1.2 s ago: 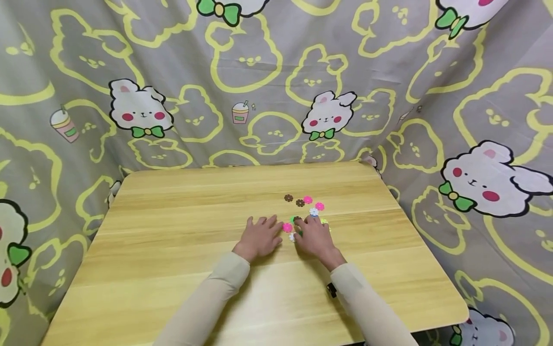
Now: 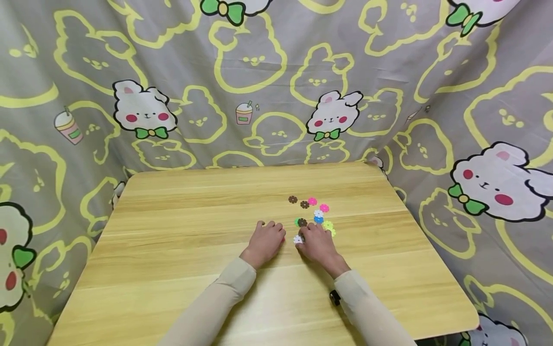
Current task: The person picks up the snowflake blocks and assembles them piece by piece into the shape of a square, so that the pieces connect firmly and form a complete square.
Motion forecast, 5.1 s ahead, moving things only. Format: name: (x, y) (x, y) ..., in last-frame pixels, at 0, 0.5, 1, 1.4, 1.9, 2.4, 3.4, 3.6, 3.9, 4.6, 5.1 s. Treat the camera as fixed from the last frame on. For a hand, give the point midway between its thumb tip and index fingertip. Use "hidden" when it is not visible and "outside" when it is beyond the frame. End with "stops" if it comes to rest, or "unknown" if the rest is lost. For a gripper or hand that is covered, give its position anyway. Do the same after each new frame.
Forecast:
pink snowflake block: (285, 235) (279, 240) (271, 235) (263, 231) (257, 232) (254, 234) stops
white snowflake block: (297, 239) (297, 240) (294, 238) (287, 234) (280, 233) (271, 234) (266, 235) stops
left hand: (283, 240) (278, 244) (272, 238) (266, 235) (259, 235) (256, 237) stops
right hand: (298, 242) (297, 242) (293, 240) (288, 234) (280, 231) (271, 232) (266, 233) stops

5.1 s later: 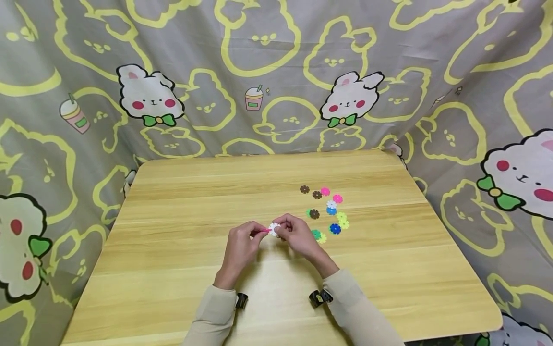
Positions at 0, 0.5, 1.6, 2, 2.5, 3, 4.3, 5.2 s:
right hand: (274, 229) (274, 228) (284, 225) (300, 223) (313, 225) (316, 232) (317, 236) (309, 229)

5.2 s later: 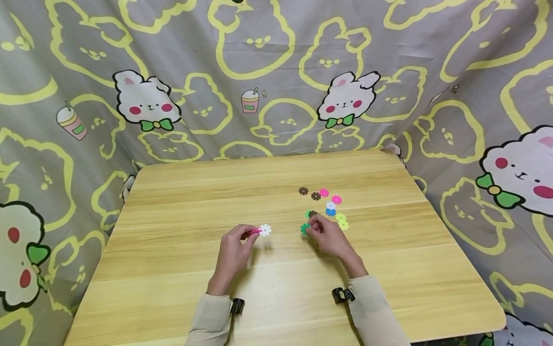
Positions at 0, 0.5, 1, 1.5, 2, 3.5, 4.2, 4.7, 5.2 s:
green snowflake block: (306, 229) (299, 224) (293, 224) (287, 225) (283, 227) stops
right hand: (307, 230) (301, 226) (294, 226) (289, 229) (284, 232) (280, 234) stops

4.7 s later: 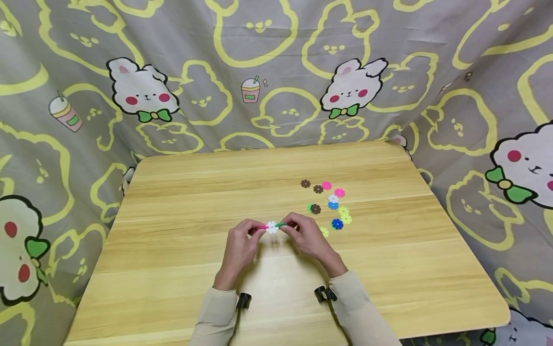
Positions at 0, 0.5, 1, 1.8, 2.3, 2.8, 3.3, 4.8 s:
yellow snowflake block: (325, 232) (325, 232) (325, 232) (325, 232) (325, 232) (325, 232) (322, 231) (310, 232)
right hand: (281, 229) (280, 230) (289, 227) (313, 223) (316, 228) (318, 233) (319, 233) (311, 236)

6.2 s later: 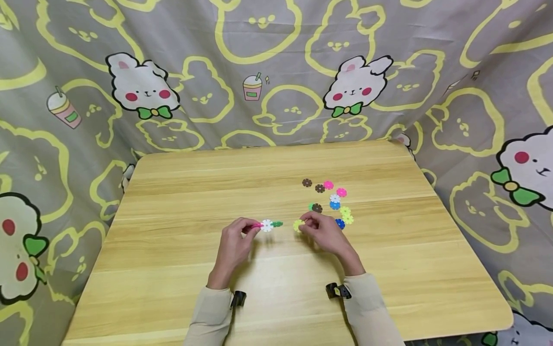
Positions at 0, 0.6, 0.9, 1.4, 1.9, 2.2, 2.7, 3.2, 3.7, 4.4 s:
yellow snowflake block: (298, 226) (294, 225) (291, 225) (290, 223) (287, 224) (287, 224) (288, 224) (288, 222) (287, 223) (280, 226)
left hand: (259, 228) (260, 228) (261, 229) (261, 229) (261, 230) (260, 229) (262, 231) (263, 231) (263, 230) (271, 227)
right hand: (300, 227) (294, 226) (292, 225) (292, 223) (289, 224) (288, 224) (289, 223) (289, 223) (288, 222) (282, 225)

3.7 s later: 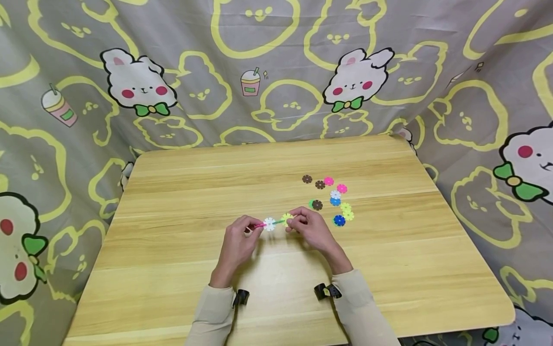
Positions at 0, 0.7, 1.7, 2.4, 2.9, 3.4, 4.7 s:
white snowflake block: (270, 224) (262, 227) (261, 229) stops
green snowflake block: (279, 222) (271, 227) stops
yellow snowflake block: (287, 220) (279, 224) stops
right hand: (288, 219) (282, 222) (279, 223) (302, 216) (322, 215) (329, 217) (336, 220)

